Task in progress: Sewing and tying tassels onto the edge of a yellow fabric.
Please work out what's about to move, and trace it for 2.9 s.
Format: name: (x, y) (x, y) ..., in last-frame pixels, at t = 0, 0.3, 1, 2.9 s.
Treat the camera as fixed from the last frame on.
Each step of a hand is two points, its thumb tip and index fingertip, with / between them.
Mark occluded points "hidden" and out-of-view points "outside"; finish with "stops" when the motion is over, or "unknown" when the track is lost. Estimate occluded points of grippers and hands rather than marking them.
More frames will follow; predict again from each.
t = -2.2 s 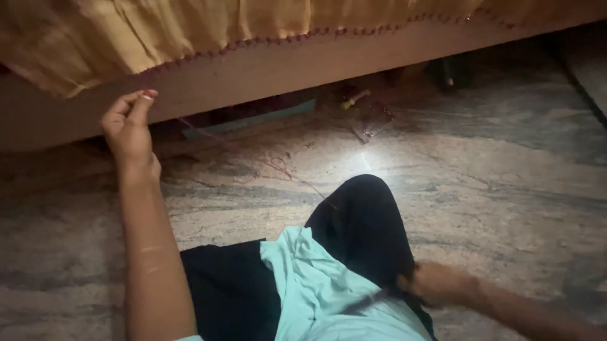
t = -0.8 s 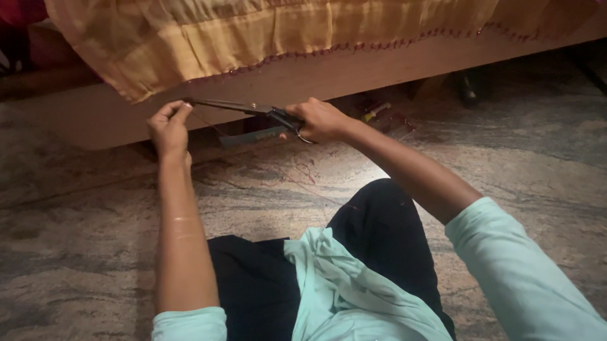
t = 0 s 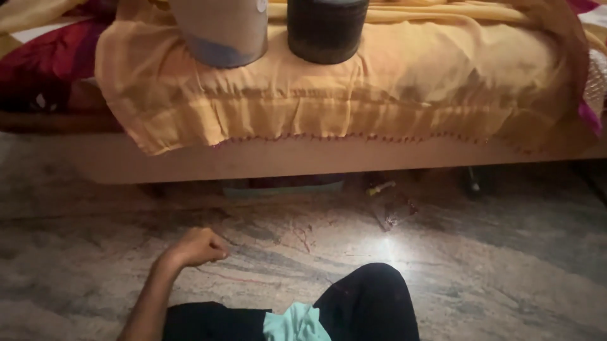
black stone mortar: (325, 28) (325, 28) (339, 42) outside
yellow fabric with tassels: (332, 90) (332, 90) (327, 106) (327, 99)
needle with red thread: (261, 279) (311, 289) (311, 289) hidden
left hand: (225, 252)/(228, 247) (238, 186)/(230, 166) (341, 43)/(300, 7) (437, 50)/outside

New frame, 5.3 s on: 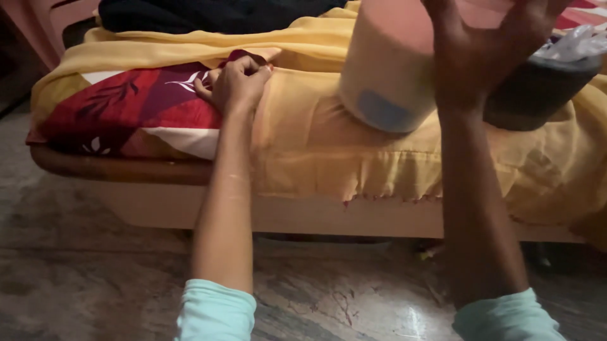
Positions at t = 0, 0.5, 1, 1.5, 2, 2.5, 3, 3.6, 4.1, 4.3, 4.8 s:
pink and white plastic tub: (394, 64) (349, 59) (306, 54) (303, 64) (303, 64) (303, 64) (303, 64) (303, 64) hidden hidden hidden
yellow fabric with tassels: (398, 156) (392, 149) (411, 145) (401, 143) (396, 137) (395, 136) (403, 133) (424, 134) (461, 190) (601, 279) (601, 279)
left hand: (272, 65)/(262, 74) (264, 59)/(260, 57) (258, 60)/(248, 63) (266, 144)/(245, 129) (244, 146)/(243, 152) (250, 151)/(244, 154) (257, 154)/(248, 162) (248, 155)/(243, 158) (241, 174)/(239, 170) (247, 201)/(248, 201) outside/(353, 336)

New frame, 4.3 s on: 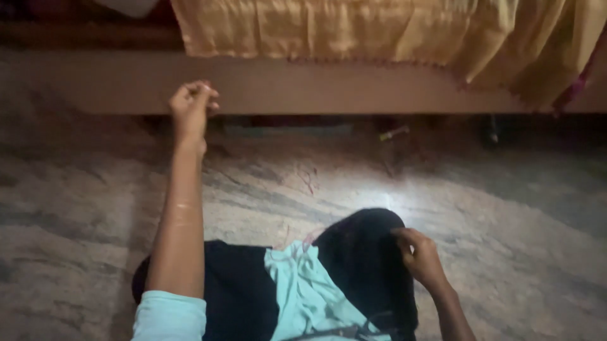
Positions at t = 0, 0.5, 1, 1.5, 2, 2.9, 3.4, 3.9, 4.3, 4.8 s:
needle with red thread: (313, 237) (316, 232) (331, 225) (394, 210) (363, 229) (353, 198) (348, 199) (343, 201) (315, 202) (329, 171)
left hand: (206, 86)/(208, 86) (313, 212)/(317, 208) (307, 221)/(308, 216) (302, 214)/(310, 214) (259, 215)/(259, 213) (304, 232)/(290, 187) (299, 243)/(284, 199) (314, 188)/(317, 187) (303, 194)/(311, 189) (315, 171)/(317, 158)
right hand: (401, 246)/(391, 233) (387, 245)/(382, 237) (359, 233)/(360, 230) (500, 209)/(497, 211) (484, 222)/(484, 219) (430, 145)/(430, 142) (440, 145)/(439, 138) (345, 183)/(341, 175) (319, 202)/(314, 192) (337, 181)/(339, 171)

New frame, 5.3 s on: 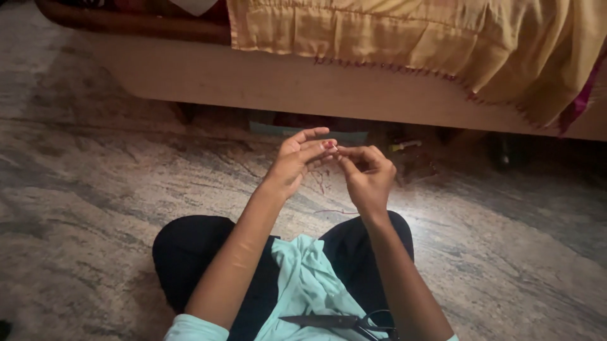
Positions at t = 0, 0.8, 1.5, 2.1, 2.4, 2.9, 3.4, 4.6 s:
needle with red thread: (336, 153) (331, 148) (326, 151) (327, 156) (327, 155) (326, 157) (332, 154) (324, 111)
left hand: (324, 142)/(325, 131) (320, 141)/(322, 130) (316, 145)/(317, 135) (317, 149)/(318, 140) (319, 149)/(318, 140) (323, 154)/(320, 139) (329, 152)/(327, 137) (314, 80)/(310, 84)
right hand: (340, 155)/(341, 150) (335, 152)/(335, 143) (330, 157)/(329, 151) (332, 159)/(330, 153) (331, 159)/(330, 154) (330, 157)/(332, 153) (335, 146)/(334, 145) (330, 109)/(331, 103)

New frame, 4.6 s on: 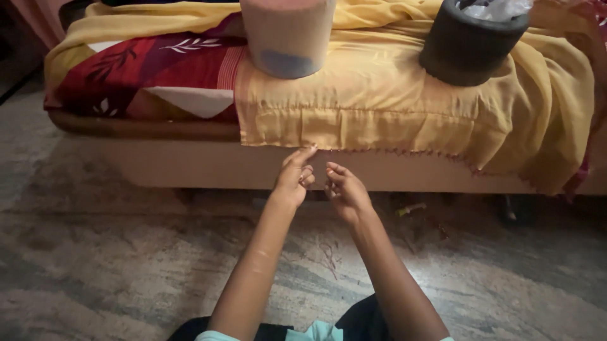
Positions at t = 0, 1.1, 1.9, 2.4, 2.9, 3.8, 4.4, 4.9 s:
needle with red thread: (324, 170) (317, 159) (315, 159) (315, 159) (318, 169) (320, 163) (321, 191) (357, 214)
left hand: (313, 147)/(309, 151) (310, 152)/(313, 153) (304, 145)/(306, 151) (310, 146)/(310, 155) (311, 144)/(307, 158) (311, 142)/(313, 149) (308, 175)/(309, 175) (316, 168)/(317, 166)
right hand: (330, 171)/(330, 164) (320, 164)/(320, 158) (320, 158)/(319, 154) (318, 160)/(318, 156) (322, 161)/(322, 158) (327, 163)/(334, 158) (332, 204)/(330, 201) (394, 268)/(396, 269)

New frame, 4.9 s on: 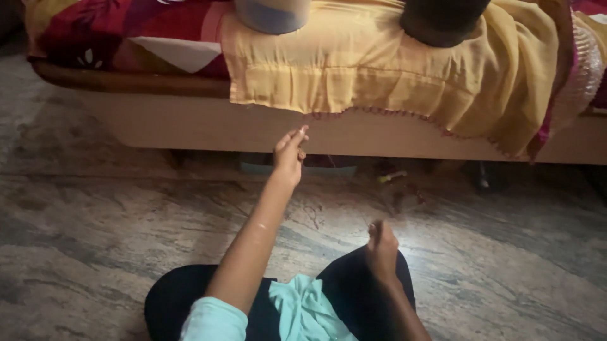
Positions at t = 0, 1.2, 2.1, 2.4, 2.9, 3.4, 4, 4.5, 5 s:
needle with red thread: (340, 175) (387, 204) (324, 146) (315, 132) (313, 130) (311, 132) (307, 137) (305, 132) (311, 137)
left hand: (302, 131)/(303, 130) (304, 123)/(304, 122) (300, 136)/(303, 136) (307, 144)/(306, 138) (305, 143)/(303, 140) (303, 140)/(302, 137) (291, 140)/(295, 139) (294, 145)/(297, 146) (306, 130)/(308, 130)
right hand: (371, 225)/(373, 227) (457, 278)/(458, 280) (368, 166)/(364, 162) (327, 129)/(325, 122) (321, 131)/(316, 125) (314, 134)/(312, 130) (390, 218)/(392, 224) (379, 202)/(379, 199) (319, 179)/(312, 168)

